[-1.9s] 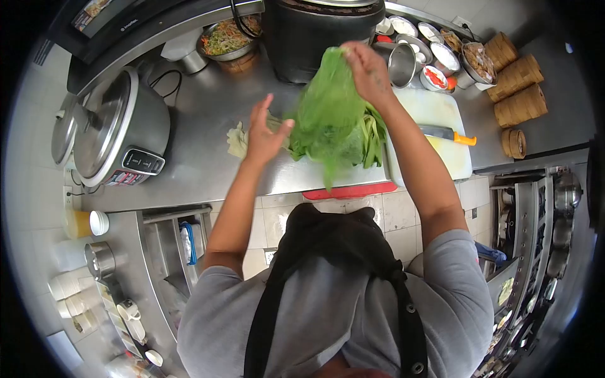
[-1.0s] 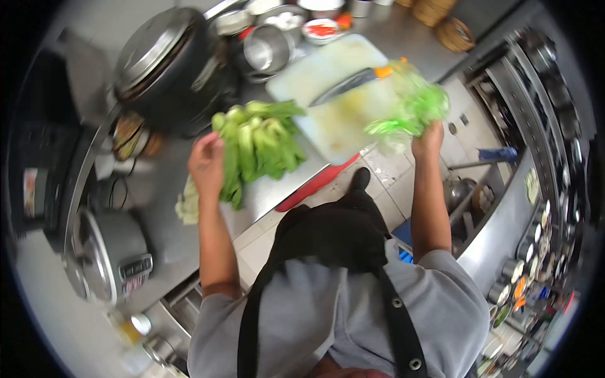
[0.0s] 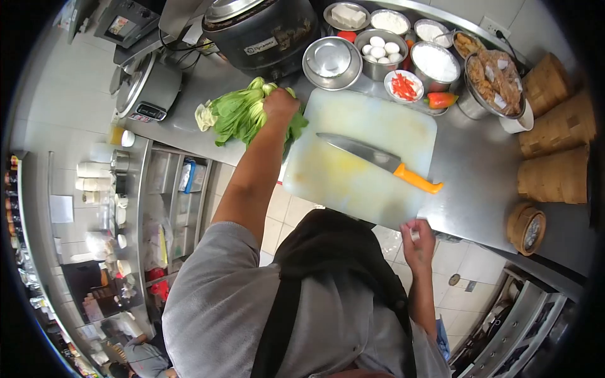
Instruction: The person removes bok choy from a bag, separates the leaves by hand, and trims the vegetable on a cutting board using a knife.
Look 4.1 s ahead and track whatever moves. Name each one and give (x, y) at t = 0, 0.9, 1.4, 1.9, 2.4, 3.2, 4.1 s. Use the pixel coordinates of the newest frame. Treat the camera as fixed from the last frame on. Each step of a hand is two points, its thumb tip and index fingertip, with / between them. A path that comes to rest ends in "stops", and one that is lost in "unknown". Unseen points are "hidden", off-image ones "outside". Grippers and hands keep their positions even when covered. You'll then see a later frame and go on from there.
chef's knife with orange handle: (383, 161) (362, 172) (388, 191) (400, 193) (420, 194) (436, 205) (407, 191)
bok choy head: (292, 115) (314, 155) (344, 156) (366, 164) (328, 160) (341, 149) (339, 148)
left hand: (298, 100)/(282, 98) (325, 151)/(316, 142) (356, 153)/(349, 141) (378, 160)/(374, 151) (342, 163)/(344, 143) (341, 167)/(354, 142) (348, 165)/(356, 151)
right hand: (404, 227)/(410, 225) (378, 220)/(382, 197) (409, 239)/(411, 215) (412, 242)/(418, 219) (428, 232)/(430, 224) (441, 234)/(441, 237) (422, 208)/(433, 212)

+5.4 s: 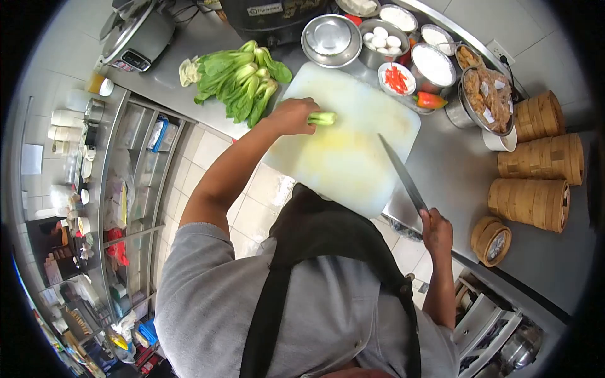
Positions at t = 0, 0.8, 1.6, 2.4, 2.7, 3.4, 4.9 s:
chef's knife with orange handle: (409, 185) (383, 173) (364, 156) (358, 161) (355, 142) (373, 180) (363, 169)
bok choy head: (305, 117) (343, 56) stops
bok choy head: hidden (241, 96) (323, 122) (321, 138) (326, 151) (296, 135) (304, 127)
left hand: (313, 125)/(320, 110) (256, 87)/(243, 85) (324, 119)/(325, 101) (322, 130)/(327, 116) (326, 149)/(331, 133) (303, 147)/(316, 133) (312, 143)/(320, 132)
right hand: (422, 211)/(428, 218) (396, 203)/(402, 215) (377, 202)/(386, 179) (375, 205)/(380, 183) (370, 183)/(375, 167) (396, 203)/(401, 204) (383, 189)/(393, 195)

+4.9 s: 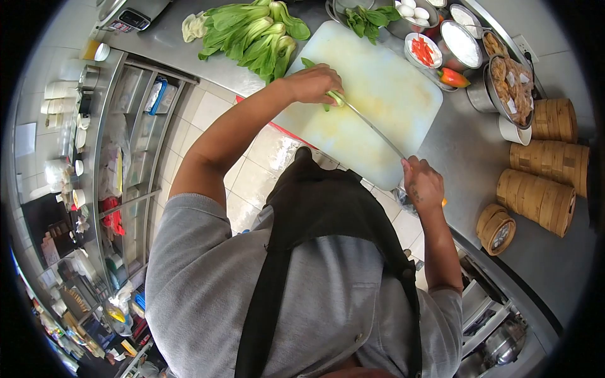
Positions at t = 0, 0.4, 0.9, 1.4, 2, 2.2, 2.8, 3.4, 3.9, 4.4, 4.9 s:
chef's knife with orange handle: (385, 138) (378, 130) (370, 123) (432, 160) (416, 154) (406, 145) (371, 121) (380, 136) (375, 130) (379, 139) (374, 135)
bok choy head: (321, 87) (322, 86) (320, 89) (347, 31) (360, 17) stops
bok choy head: hidden hidden hidden hidden (253, 34) (249, 34) (335, 90) (342, 100) (340, 101) (343, 103) (342, 107)
left hand: (331, 104)/(340, 94) (331, 105)/(340, 96) (327, 105)/(339, 91) (353, 31)/(340, 22) (261, 29)/(260, 17) (259, 29)/(253, 15) (354, 80)/(344, 66) (354, 98)/(349, 85) (352, 105)/(345, 95) stops
right hand: (405, 161)/(413, 169) (393, 150)/(402, 156) (388, 143)/(395, 144) (440, 192)/(442, 203) (427, 189)/(430, 200) (419, 181)/(419, 187) (389, 173)/(396, 148) (395, 187)/(400, 165) (393, 178)/(398, 156) (394, 190)/(399, 169) (388, 186)/(393, 164)

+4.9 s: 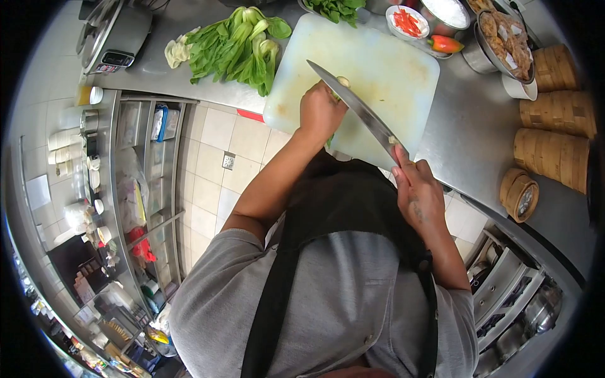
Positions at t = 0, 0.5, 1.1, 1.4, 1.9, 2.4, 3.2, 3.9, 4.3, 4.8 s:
chef's knife with orange handle: (372, 122) (384, 103) (404, 132) (397, 126) (384, 119) (353, 108) (437, 141) (435, 150) (429, 147) (421, 146)
bok choy head: (336, 99) (340, 113) (313, 85) (314, 89) (314, 92) (315, 92) outside outside hidden hidden
left hand: (347, 97)/(336, 88) (357, 109)/(347, 90) (316, 101)/(330, 87) (317, 105)/(331, 90) (319, 105)/(330, 93) (320, 104)/(330, 94) outside outside outside outside
right hand: (397, 173)/(399, 148) (403, 136)/(405, 124) (427, 156)/(435, 161) (422, 143)/(433, 146) (407, 135)/(420, 136) (366, 119)/(377, 121) (450, 173)/(456, 189) (446, 185)/(448, 196) (441, 182)/(444, 193) (434, 181)/(437, 191)

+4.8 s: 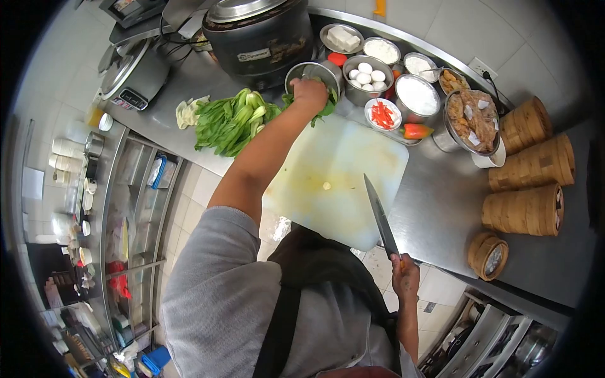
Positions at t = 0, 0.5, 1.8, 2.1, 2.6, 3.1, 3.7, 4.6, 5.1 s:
chef's knife with orange handle: (384, 227) (377, 221) (327, 207) (332, 208) (341, 186) (366, 200) (363, 181) (345, 222) (377, 199)
bok choy head: hidden hidden (272, 170) (277, 173) (301, 190) (295, 183) (294, 186) (256, 189) (283, 180)
single bok choy leaf: hidden hidden hidden hidden hidden (310, 178) (309, 176) (306, 173) (351, 164)
left hand: (317, 92)/(315, 90) (302, 90)/(301, 88) (291, 167)/(280, 159) (296, 170)/(287, 162) (319, 189)/(312, 181) (302, 164)/(303, 157) (291, 162)/(307, 149) (269, 183)/(269, 169) (295, 195)/(307, 183)
right hand: (394, 256)/(398, 263) (389, 249)/(396, 260) (350, 245)/(351, 225) (355, 246)/(356, 225) (358, 221)/(360, 206) (377, 232)/(382, 219) (368, 204)/(382, 191) (363, 240)/(366, 239) (387, 225)/(392, 226)

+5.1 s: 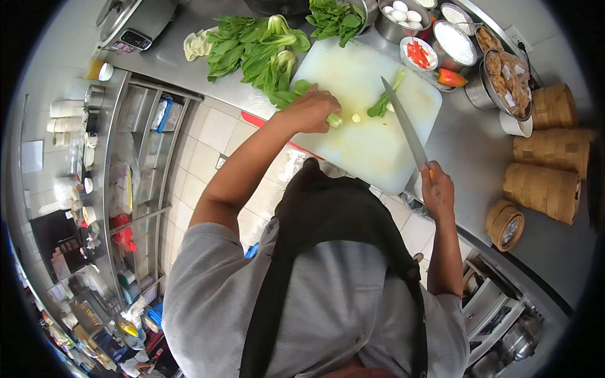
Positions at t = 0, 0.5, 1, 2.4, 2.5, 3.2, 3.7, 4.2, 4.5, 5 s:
chef's knife with orange handle: (412, 138) (405, 159) (391, 154) (392, 155) (402, 161) (418, 170) (373, 144) (375, 138) stops
bok choy head: (308, 107) (309, 102) (312, 106) (304, 105) (298, 97) (342, 15) (360, 19) stops
bok choy head: (270, 35) (270, 35) (270, 35) (270, 35) (270, 35) (270, 35) (261, 34) (263, 27) (297, 65) (320, 96)
left hand: (322, 124)/(337, 112) (324, 117)/(335, 103) (325, 121)/(338, 113) (307, 112)/(318, 99) (299, 103)/(308, 88) (364, 16)/(351, 8) (285, 8)/(275, 5) (283, 14)/(261, 8) (318, 44)/(294, 37) (349, 95)/(329, 86)
right hand: (422, 168)/(425, 170) (422, 188)/(427, 191) (415, 177)/(421, 179) (419, 177)/(425, 177) (432, 190)/(437, 190) (430, 205)/(434, 209) (390, 175)/(394, 175) (391, 175)/(394, 170) (386, 179)/(394, 165) (394, 179)/(398, 158)

